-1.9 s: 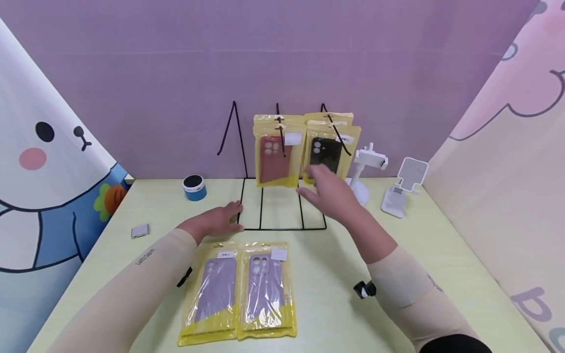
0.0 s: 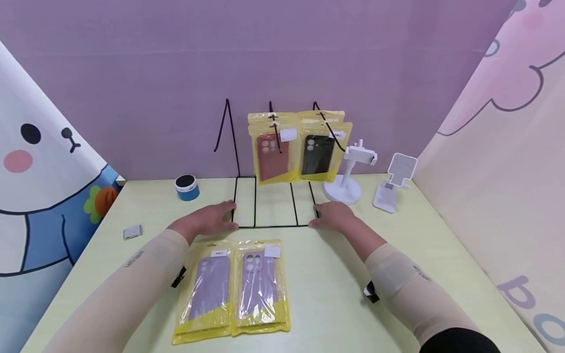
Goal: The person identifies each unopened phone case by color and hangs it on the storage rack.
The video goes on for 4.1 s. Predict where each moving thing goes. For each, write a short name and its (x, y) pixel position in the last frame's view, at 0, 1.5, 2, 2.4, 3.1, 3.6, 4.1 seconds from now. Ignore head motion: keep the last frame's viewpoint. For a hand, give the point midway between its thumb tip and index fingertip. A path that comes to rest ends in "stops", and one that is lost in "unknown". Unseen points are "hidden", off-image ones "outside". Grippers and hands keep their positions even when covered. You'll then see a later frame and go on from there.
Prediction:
purple phone case in yellow pouch: (260, 285) (260, 285) (266, 272) (262, 239) (225, 192) (223, 180) (223, 167)
left hand: (234, 214) (254, 239) (255, 227) (247, 213) (201, 161) (204, 151) (205, 135)

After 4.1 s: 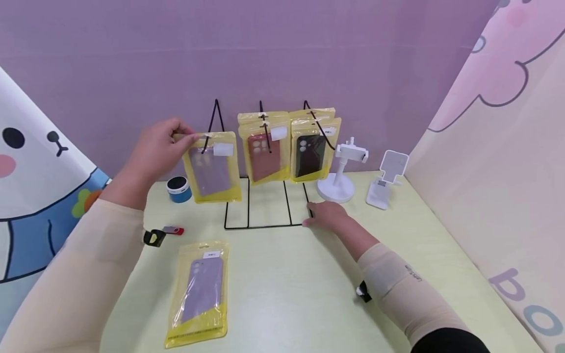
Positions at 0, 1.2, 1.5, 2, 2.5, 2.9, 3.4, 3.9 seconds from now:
purple phone case in yellow pouch: (213, 168) (223, 146) (222, 147) (218, 143) stops
left hand: (193, 136) (198, 118) (197, 114) (184, 132) (205, 210) (201, 246) (195, 249) (194, 235)

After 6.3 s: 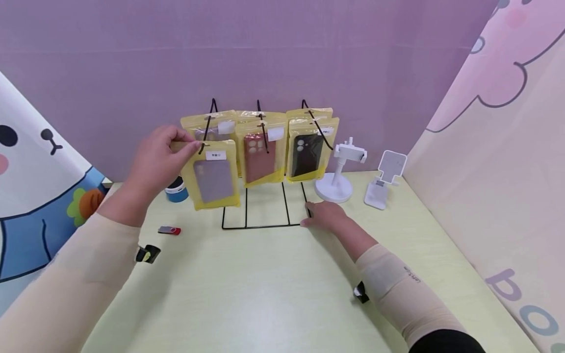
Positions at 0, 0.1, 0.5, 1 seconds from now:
purple phone case in yellow pouch: (212, 176) (212, 171) (212, 164) (211, 158)
left hand: (194, 145) (194, 141) (193, 134) (193, 130)

